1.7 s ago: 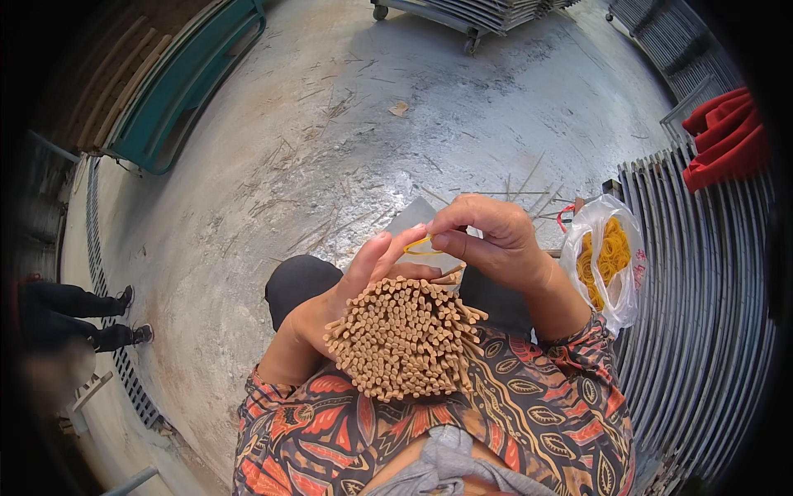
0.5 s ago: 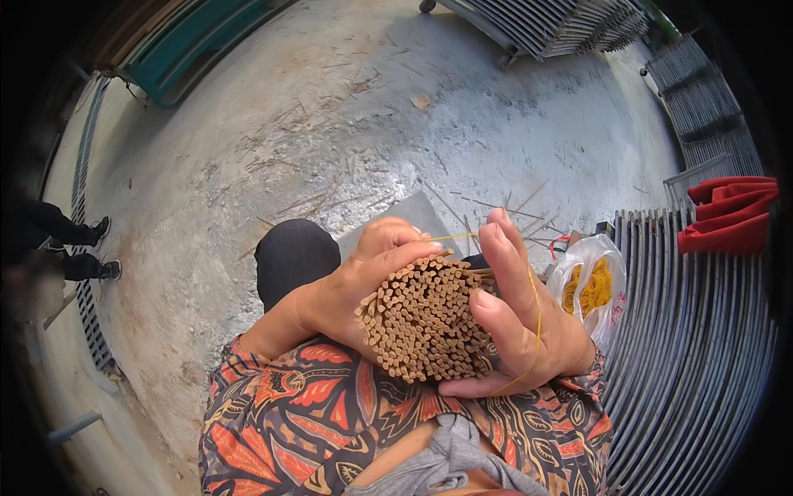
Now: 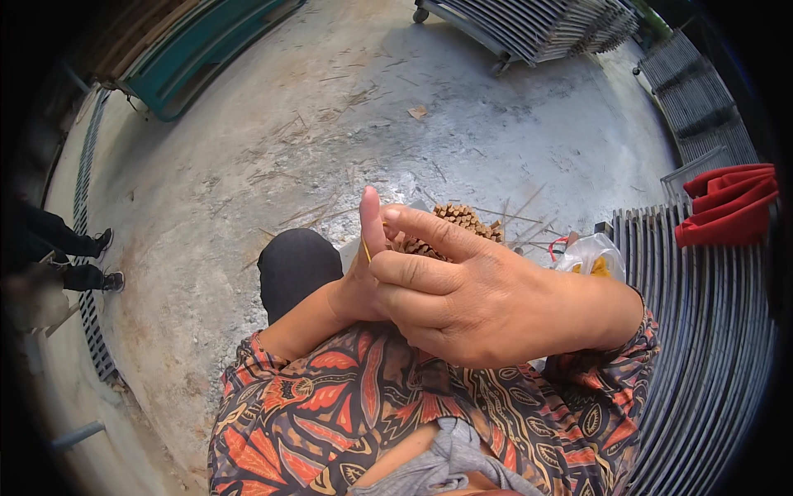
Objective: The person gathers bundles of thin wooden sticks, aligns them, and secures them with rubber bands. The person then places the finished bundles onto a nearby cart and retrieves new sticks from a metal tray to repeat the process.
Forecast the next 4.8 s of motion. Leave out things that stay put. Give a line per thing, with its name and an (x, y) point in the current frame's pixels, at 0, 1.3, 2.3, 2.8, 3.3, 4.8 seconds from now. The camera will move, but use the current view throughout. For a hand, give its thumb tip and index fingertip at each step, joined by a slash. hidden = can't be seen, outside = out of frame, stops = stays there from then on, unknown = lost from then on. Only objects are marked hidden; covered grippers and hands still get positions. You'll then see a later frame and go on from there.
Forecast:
bundle of thin wooden sticks: (449, 238) (398, 251) (422, 267) (402, 266) (420, 271) (442, 240)
yellow rubber band: (368, 253) (432, 281) (439, 279) (428, 279) (455, 289) hidden
yellow rubber band: hidden hidden hidden hidden (603, 273) (456, 165)
left hand: (404, 247)/(432, 215) (387, 301)/(402, 239) (339, 300)/(366, 172) (337, 306)/(341, 167) (367, 328)/(385, 176) (415, 301)/(433, 196)
right hand: (437, 334)/(409, 313) (500, 266)/(512, 239) (586, 285)/(588, 284) (581, 286)/(584, 285) (607, 267)/(607, 266) (539, 174)/(495, 124)

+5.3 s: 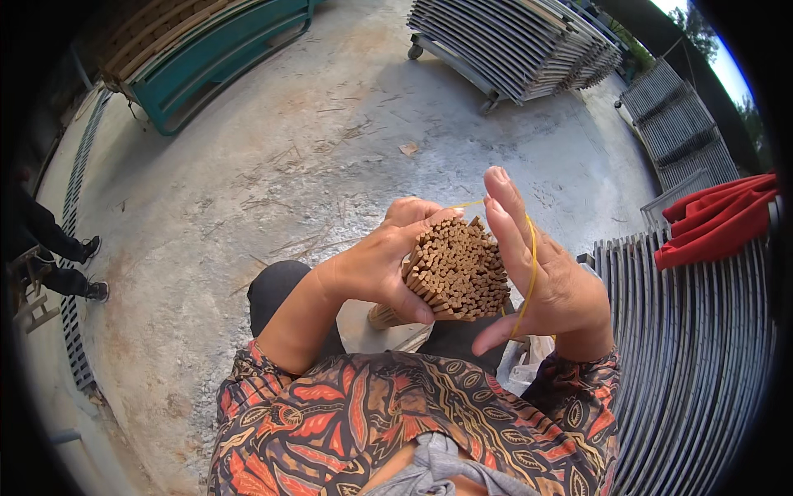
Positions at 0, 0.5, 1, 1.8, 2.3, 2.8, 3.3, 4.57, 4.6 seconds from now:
bundle of thin wooden sticks: (446, 273) (418, 276) (415, 283) (394, 251) (380, 254) (371, 267) (369, 275) (341, 275) (341, 274)
yellow rubber band: (532, 248) (421, 258) (414, 239) (400, 248) (393, 268) (400, 281) (403, 298) (360, 276) (359, 277)
left hand: (424, 326)/(457, 222) (443, 294)/(456, 200) (404, 204)/(439, 200) (387, 251)/(391, 240) (378, 269)/(380, 249) (364, 273)/(375, 258) (356, 274)/(371, 251) (375, 338)/(357, 272) (380, 337)/(365, 278)
right hand: (487, 355)/(487, 204) (451, 306)/(426, 278) (465, 287)/(434, 274) (394, 301)/(420, 233) (379, 321)/(412, 265) (375, 330)/(400, 282) (375, 328)/(400, 275) stops

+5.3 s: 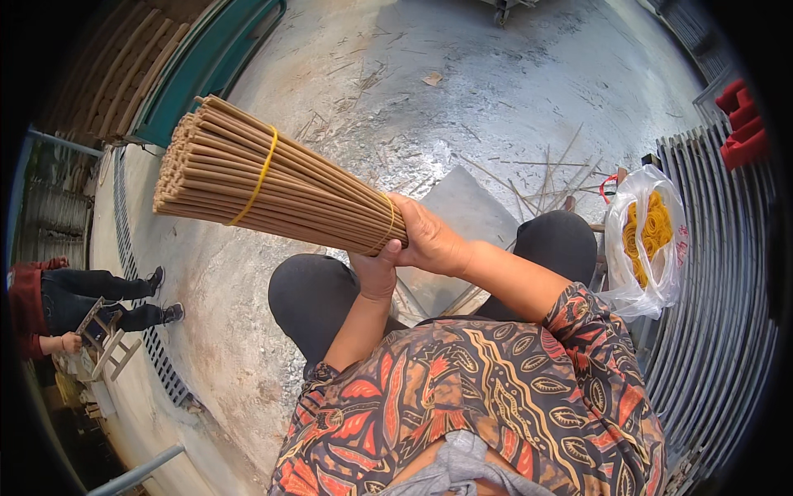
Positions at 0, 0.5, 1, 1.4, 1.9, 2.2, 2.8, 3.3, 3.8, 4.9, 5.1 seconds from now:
bundle of thin wooden sticks: (335, 205) (256, 249) (296, 269) (314, 267) (420, 295) (417, 299) (434, 279) (413, 300) (419, 296) (442, 287) (438, 291)
yellow rubber band: (392, 221) (162, 278) (167, 300) (184, 308) (326, 301) (335, 306) (377, 282) (357, 305) (360, 301) (410, 288) (397, 293)
yellow rubber band: (263, 177) (93, 313) (115, 319) (136, 325) (227, 308) (227, 315) (268, 289) (255, 308) (261, 305) (273, 291) (275, 296)
left hand: (394, 244)/(371, 210) (187, 318)/(181, 247) (189, 322)/(190, 270) (210, 286)/(221, 267) (391, 297)/(360, 260) (358, 277)/(329, 247) (232, 309)/(238, 301) (221, 270)/(236, 267) (237, 270)/(254, 273) (225, 265)/(241, 260) (236, 273)/(245, 263)
right hand: (385, 258)/(384, 195) (475, 145)/(479, 115) (509, 179)/(464, 200) (520, 185)/(490, 185) (636, 266)/(621, 239) (635, 270)/(623, 243) (638, 271)/(626, 236) (643, 257)/(623, 239) (630, 254)/(617, 239) (655, 269)/(646, 252) (647, 263)/(637, 245)

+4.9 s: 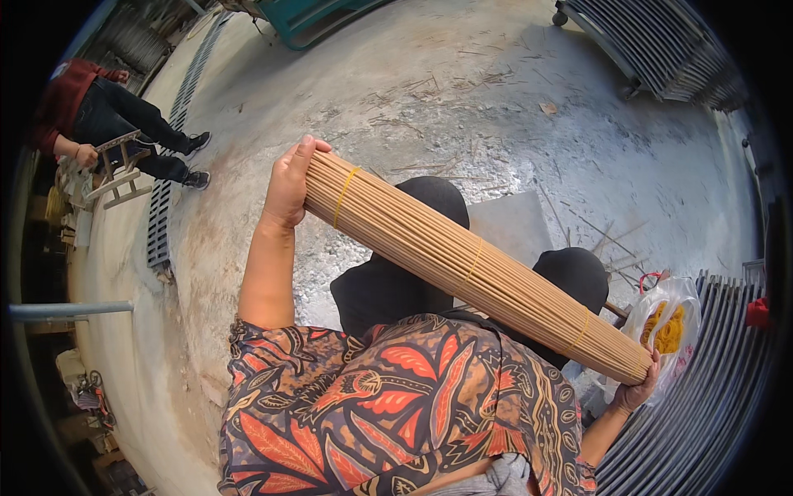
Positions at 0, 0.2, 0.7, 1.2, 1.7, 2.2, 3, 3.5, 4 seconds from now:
bundle of thin wooden sticks: (502, 275) (493, 278) (492, 275) (493, 277) (500, 285) (528, 290) (540, 297) (524, 290) (504, 280)
yellow rubber band: (473, 262) (455, 261) (454, 258) (450, 256) (439, 248) (427, 240) (438, 238) stops
yellow rubber band: (343, 195) (339, 201) (336, 201) (337, 197) (338, 192) (341, 191) (362, 194) (347, 189) (329, 190)
left hand: (312, 143)/(329, 149) (312, 160)/(325, 156) (299, 154)/(296, 144) (382, 205)/(378, 181) (494, 303)/(507, 248) (545, 338)/(604, 308) (514, 322)/(559, 273) (516, 325)/(558, 275) (520, 330)/(546, 290)
right hand: (655, 365)/(654, 347) (652, 356)/(650, 338) (652, 354)/(648, 334) (652, 355)/(647, 334) (649, 352)/(645, 333) (656, 345)/(655, 329) (648, 344)/(644, 325) (649, 349)/(646, 329) (546, 256)/(553, 221)

